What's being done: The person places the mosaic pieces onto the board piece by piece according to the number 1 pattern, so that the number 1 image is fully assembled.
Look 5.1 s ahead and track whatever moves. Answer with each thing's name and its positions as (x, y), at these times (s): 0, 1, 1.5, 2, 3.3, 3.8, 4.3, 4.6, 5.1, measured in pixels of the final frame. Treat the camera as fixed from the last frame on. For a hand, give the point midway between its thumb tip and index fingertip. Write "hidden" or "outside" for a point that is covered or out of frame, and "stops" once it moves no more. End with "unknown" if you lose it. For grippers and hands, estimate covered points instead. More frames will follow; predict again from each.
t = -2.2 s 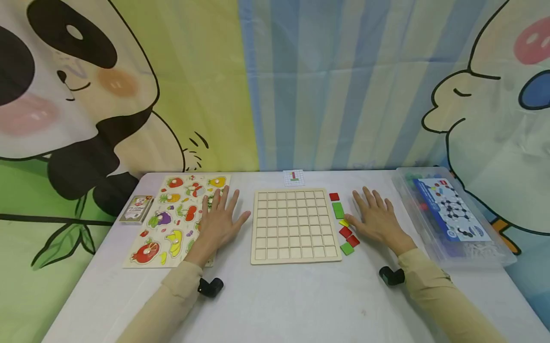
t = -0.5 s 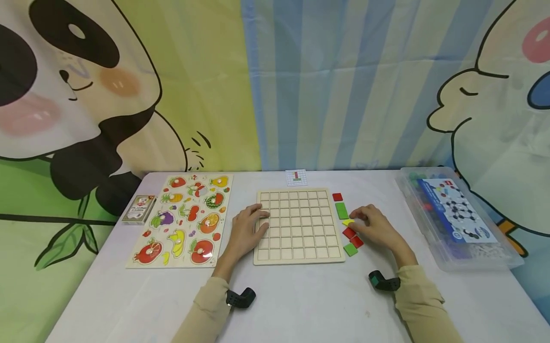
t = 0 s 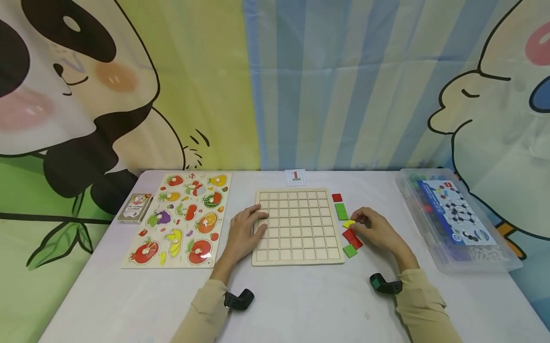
yellow triangular mosaic piece: (349, 224) (324, 213) (308, 208) (292, 206) stops
right hand: (351, 224) (326, 210) (309, 204) (293, 201) (290, 202) (329, 192) (339, 198) stops

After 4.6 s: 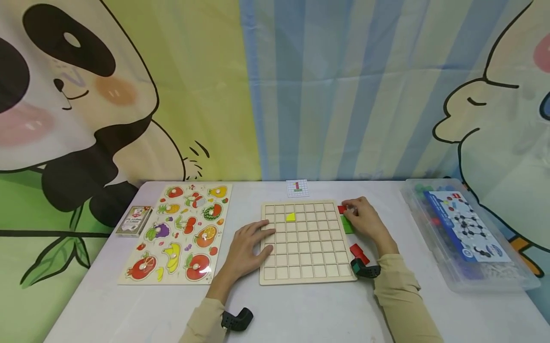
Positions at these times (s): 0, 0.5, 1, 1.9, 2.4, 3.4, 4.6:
red square mosaic piece: (342, 210) (343, 210) (341, 207) (325, 210) (312, 213) (301, 217) (300, 216)
right hand: (343, 209) (344, 209) (344, 207) (324, 208) (313, 211) (301, 215) (305, 216)

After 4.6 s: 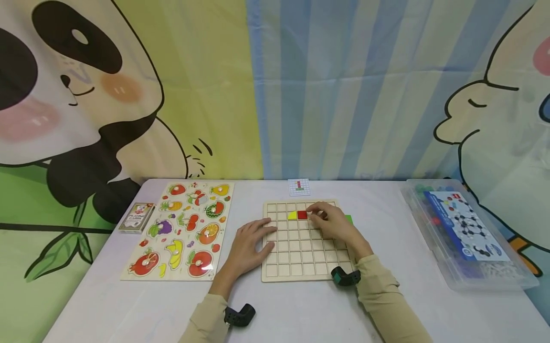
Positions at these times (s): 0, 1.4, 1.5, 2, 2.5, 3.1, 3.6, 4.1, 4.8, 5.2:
red square mosaic piece: (356, 249) (356, 249) (356, 249) (356, 248) (357, 247) (354, 241) (347, 236) (334, 229) (317, 225) (307, 222)
right hand: (307, 215) (352, 242) (353, 244) (354, 248) (356, 248) (354, 241) (346, 236) (332, 230) (316, 224) (308, 220)

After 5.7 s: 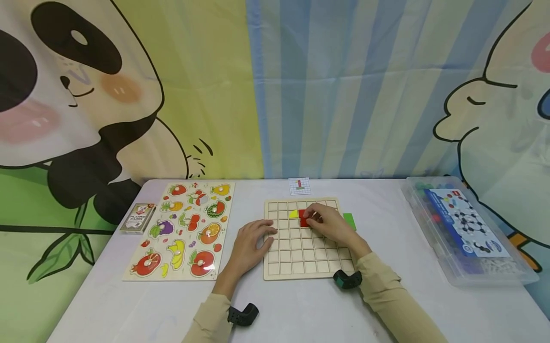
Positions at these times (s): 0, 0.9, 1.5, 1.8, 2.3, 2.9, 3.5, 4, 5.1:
red square mosaic piece: (365, 256) (365, 256) (365, 256) (365, 256) (365, 256) (364, 254) (363, 239) (353, 236) (326, 230)
right hand: (304, 220) (304, 222) (325, 223) (339, 227) (357, 240) (362, 256) (358, 240) (349, 238) (323, 231)

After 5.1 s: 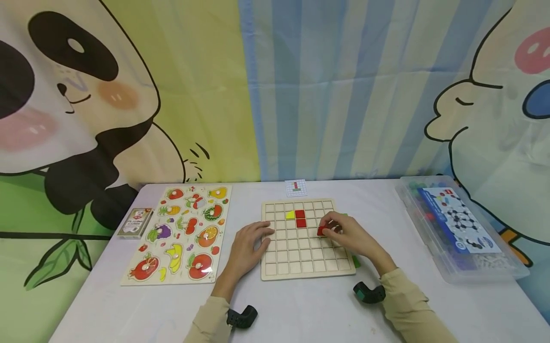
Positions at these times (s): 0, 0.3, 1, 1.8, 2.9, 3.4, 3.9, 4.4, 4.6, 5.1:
red square mosaic piece: (322, 231) (314, 229) (305, 231) stops
green square mosaic piece: (357, 262) (357, 262) (357, 262) (357, 262) (356, 260) (358, 258) (362, 253) (351, 252) (347, 251) (332, 247)
right hand: (320, 232) (312, 229) (303, 230) (307, 231) (354, 264) (358, 263) (362, 258) (352, 257) (348, 255) (333, 252)

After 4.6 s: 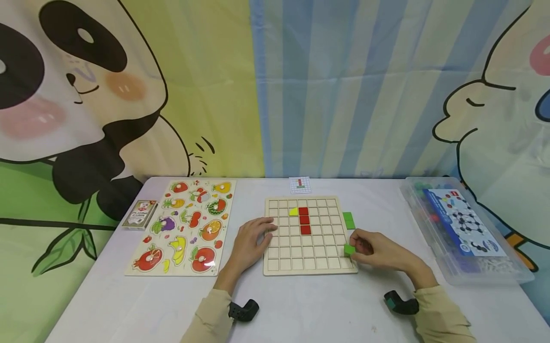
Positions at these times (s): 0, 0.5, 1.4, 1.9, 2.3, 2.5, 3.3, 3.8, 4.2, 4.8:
green square mosaic piece: (350, 250) (335, 245) (299, 237) stops
right hand: (351, 254) (336, 250) (300, 240) (296, 239) (296, 239) (297, 238) (334, 216) (350, 213) stops

